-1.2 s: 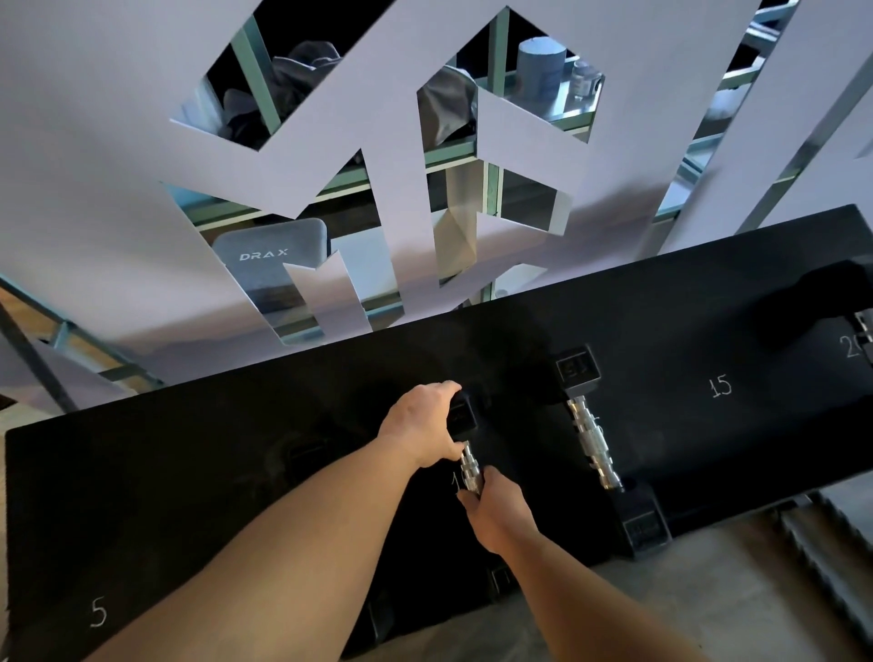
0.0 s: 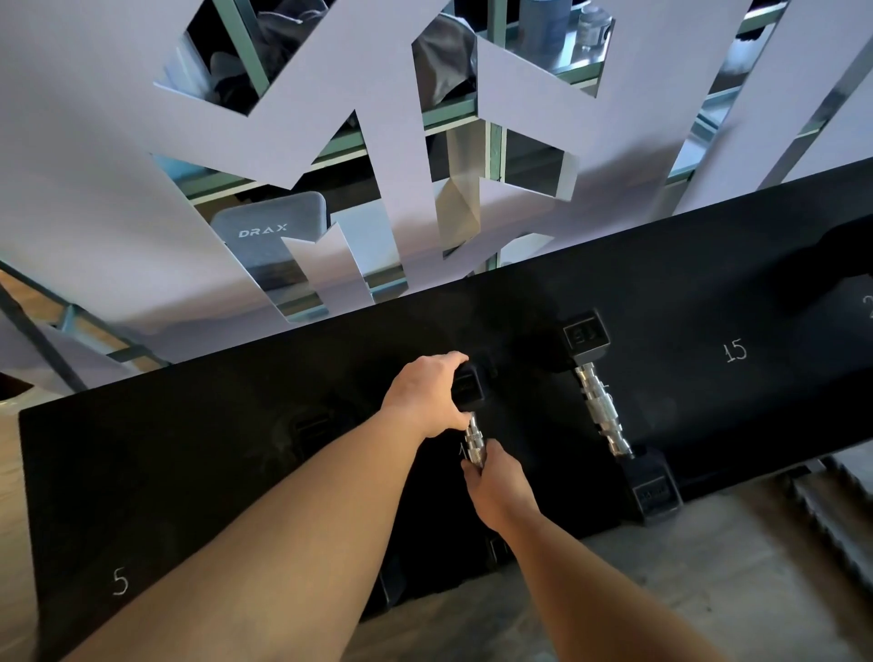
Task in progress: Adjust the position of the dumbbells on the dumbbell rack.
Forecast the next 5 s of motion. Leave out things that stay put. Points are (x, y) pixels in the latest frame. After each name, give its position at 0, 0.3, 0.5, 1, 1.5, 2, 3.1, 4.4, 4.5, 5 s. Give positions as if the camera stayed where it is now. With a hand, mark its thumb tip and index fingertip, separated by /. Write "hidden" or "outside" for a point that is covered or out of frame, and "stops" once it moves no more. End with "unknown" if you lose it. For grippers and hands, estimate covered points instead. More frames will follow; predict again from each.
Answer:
larger black hex dumbbell with chrome handle: outside outside outside outside outside outside outside outside outside (805, 327)
left hand: (471, 415)/(464, 353) (471, 414)/(459, 350) (476, 408)/(462, 350) (621, 316)/(577, 265) outside outside outside outside outside (816, 292)/(802, 234)
right hand: (466, 461)/(474, 460) (468, 457)/(478, 449) (479, 449)/(496, 427) (646, 409)/(645, 395) outside outside outside outside (872, 323)/outside (783, 347)/(784, 340)

